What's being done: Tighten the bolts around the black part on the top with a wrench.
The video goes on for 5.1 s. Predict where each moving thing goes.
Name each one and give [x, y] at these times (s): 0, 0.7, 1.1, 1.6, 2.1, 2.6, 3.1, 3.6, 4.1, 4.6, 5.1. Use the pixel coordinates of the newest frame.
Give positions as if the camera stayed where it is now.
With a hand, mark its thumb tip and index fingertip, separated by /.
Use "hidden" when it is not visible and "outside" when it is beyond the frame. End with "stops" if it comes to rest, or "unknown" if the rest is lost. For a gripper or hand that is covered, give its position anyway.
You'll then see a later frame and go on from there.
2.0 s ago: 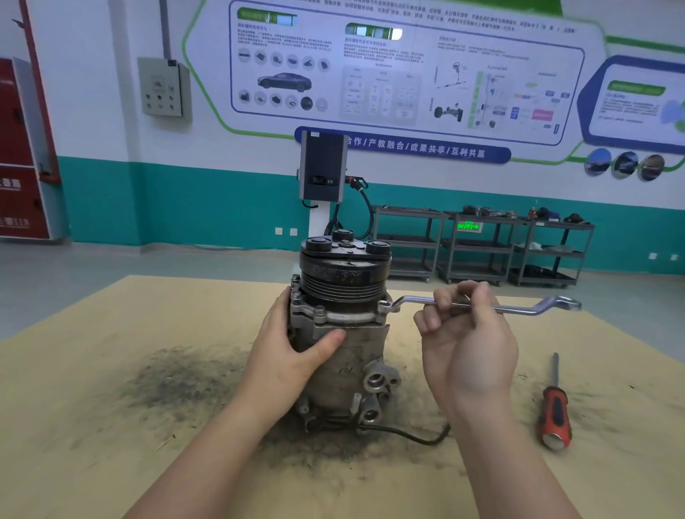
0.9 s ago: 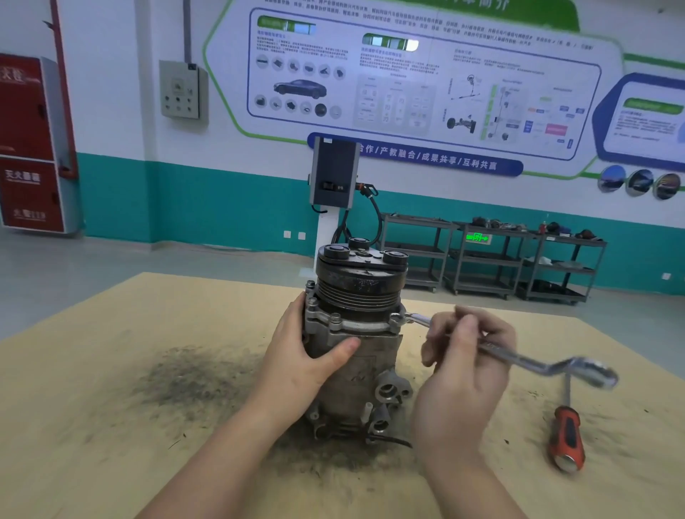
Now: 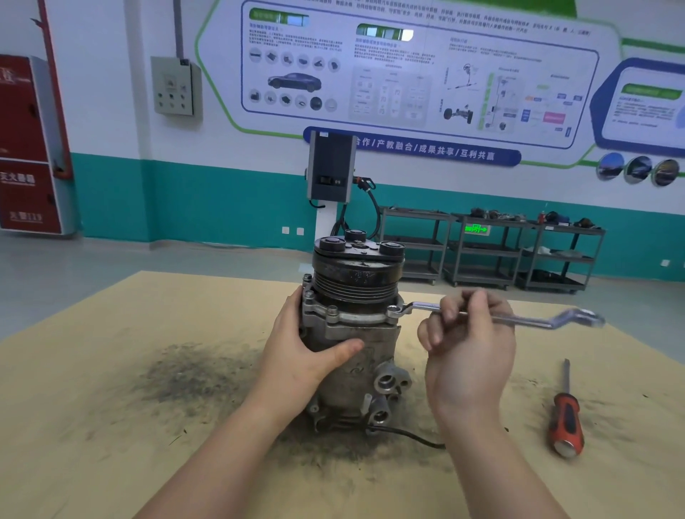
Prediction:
silver offset ring wrench: [497, 318] [488, 304] [500, 331] [498, 308] [456, 351] [488, 311] [492, 308] [479, 307] [470, 307] [486, 304] [491, 313]
left hand: [363, 344]/[324, 287] [356, 330]/[333, 277] [353, 336]/[317, 275] stops
right hand: [474, 290]/[467, 299] [463, 294]/[467, 284] [465, 303]/[462, 296] [471, 290]/[469, 284] [425, 314]/[409, 308] [467, 299]/[469, 292] [469, 295]/[474, 287] [454, 298]/[460, 293] [449, 296]/[460, 300] [456, 288]/[467, 287] [484, 291]/[484, 292]

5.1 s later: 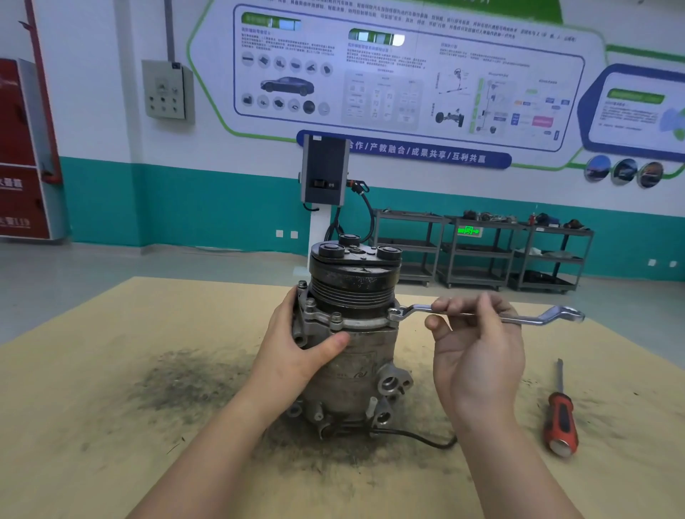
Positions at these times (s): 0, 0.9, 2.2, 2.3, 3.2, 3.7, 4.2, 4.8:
silver offset ring wrench: [487, 316] [486, 315] [492, 354] [487, 344] [499, 330] [488, 318] [484, 312] [513, 328]
left hand: [352, 335]/[312, 282] [351, 338]/[322, 286] [353, 339]/[328, 284] [353, 340]/[327, 286] [353, 343]/[310, 284] [392, 336]/[299, 317] [284, 290]/[262, 295] [338, 315]/[302, 277]
right hand: [480, 295]/[480, 296] [469, 311]/[478, 301] [456, 318]/[460, 302] [448, 310]/[448, 296] [464, 316]/[476, 306] [465, 310]/[479, 300] [463, 307]/[472, 295] [476, 304]/[496, 285]

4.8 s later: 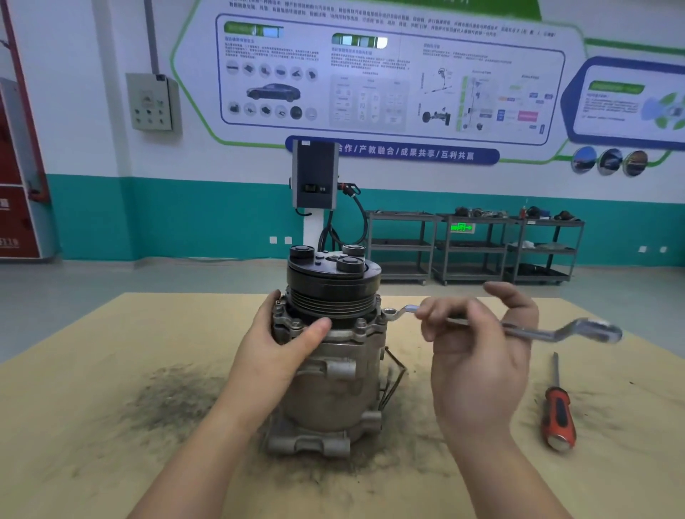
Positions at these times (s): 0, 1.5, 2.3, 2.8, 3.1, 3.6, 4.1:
silver offset ring wrench: [501, 327] [472, 306] [443, 295] [384, 370] [463, 282] [447, 309] [461, 310]
metal compressor with black pulley: [331, 351] [331, 328] [340, 322] [334, 330] [334, 336] stops
left hand: [327, 323]/[291, 285] [344, 352]/[307, 281] [332, 347]/[310, 292] [353, 340]/[288, 294] [361, 357]/[295, 309] [334, 363]/[313, 300] [339, 362]/[303, 303]
right hand: [464, 305]/[481, 285] [464, 299]/[473, 278] [438, 287]/[442, 274] [370, 326]/[372, 314] [440, 257]/[429, 244] [437, 300]/[447, 284] [449, 290]/[454, 283]

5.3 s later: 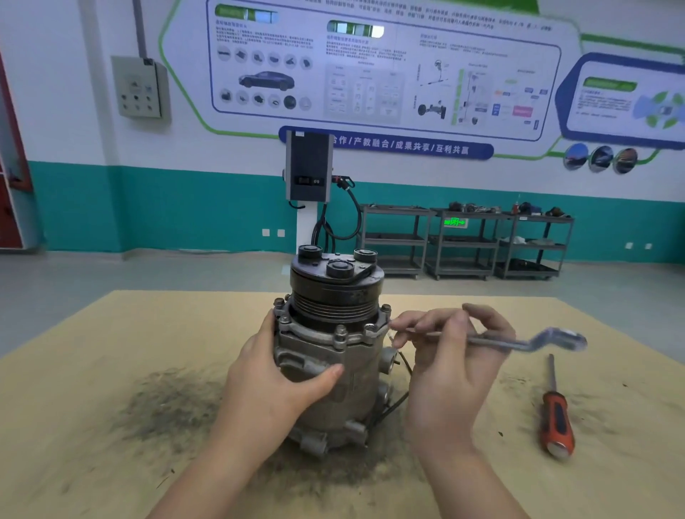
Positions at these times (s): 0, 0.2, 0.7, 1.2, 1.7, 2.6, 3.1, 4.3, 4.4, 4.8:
silver offset ring wrench: [477, 339] [362, 392] [457, 320] [389, 385] [452, 331] [498, 342] [472, 331] [456, 317] [447, 319] [438, 314]
left hand: [338, 374]/[299, 308] [339, 372]/[300, 311] [342, 375]/[288, 300] [345, 372]/[287, 300] [340, 372]/[287, 299] [342, 374]/[285, 297] [344, 374]/[293, 302] stops
right hand: [459, 308]/[462, 302] [345, 346]/[342, 344] [437, 308]/[446, 295] [363, 347]/[361, 332] [429, 323]/[442, 311] [453, 313]/[470, 299] [431, 323]/[450, 307] [427, 311]/[439, 297] [431, 315]/[442, 305] [426, 309]/[438, 306]

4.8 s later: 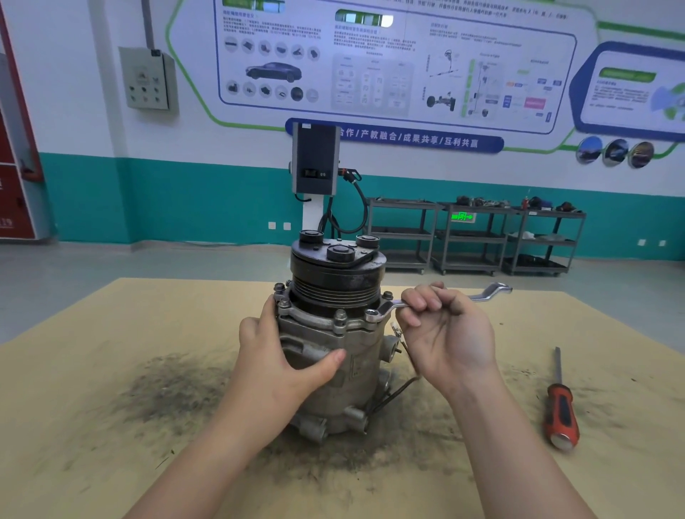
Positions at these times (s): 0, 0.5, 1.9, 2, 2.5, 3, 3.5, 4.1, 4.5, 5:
silver offset ring wrench: [441, 301] [438, 364] [347, 365] [393, 365] [490, 308] [463, 304] [406, 372] [461, 304] [406, 380] [473, 310]
left hand: [342, 355]/[295, 286] [343, 355]/[293, 288] [356, 337]/[314, 280] [356, 335]/[303, 278] [333, 333]/[290, 271] [328, 336]/[293, 278] [331, 337]/[295, 277] [321, 334]/[294, 282] [324, 334]/[296, 282] [312, 335]/[284, 307]
right hand: [429, 296]/[441, 293] [394, 319]/[399, 307] [338, 312]/[346, 294] [373, 304]/[379, 301] [475, 287]/[487, 282] [455, 281]/[455, 284] [378, 322]/[362, 328] [465, 286]/[450, 293] [379, 325]/[362, 336] [465, 293]/[456, 288]

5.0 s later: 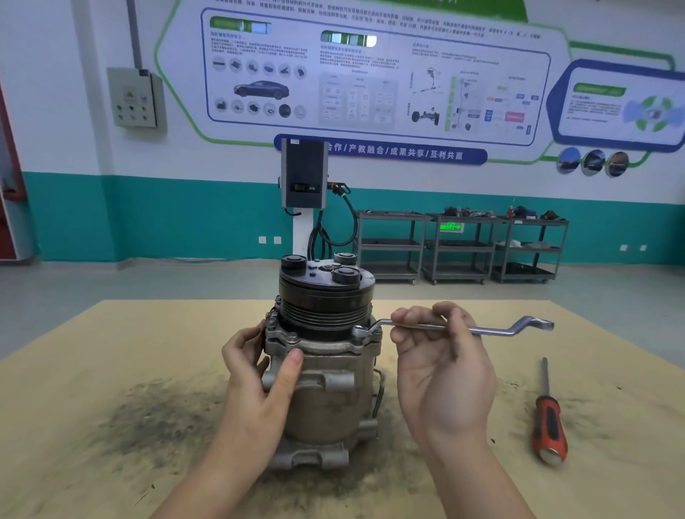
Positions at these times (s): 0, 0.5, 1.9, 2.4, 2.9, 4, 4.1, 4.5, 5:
silver offset ring wrench: [455, 329] [466, 363] [505, 341] [461, 326] [451, 381] [431, 410] [369, 419] [470, 341] [432, 410]
left hand: [296, 359]/[268, 330] [316, 368]/[249, 312] [322, 381]/[261, 308] [323, 377]/[261, 306] [333, 385]/[260, 305] [323, 378]/[265, 300] [326, 379]/[265, 299] [322, 380]/[260, 302] [325, 378]/[259, 302]
right hand: [446, 311]/[437, 308] [417, 324]/[419, 316] [450, 319]/[472, 298] [429, 322]/[442, 301] [418, 329]/[424, 320] [378, 348]/[378, 345] [336, 360]/[338, 350] [445, 329]/[446, 308] [380, 359]/[367, 364]

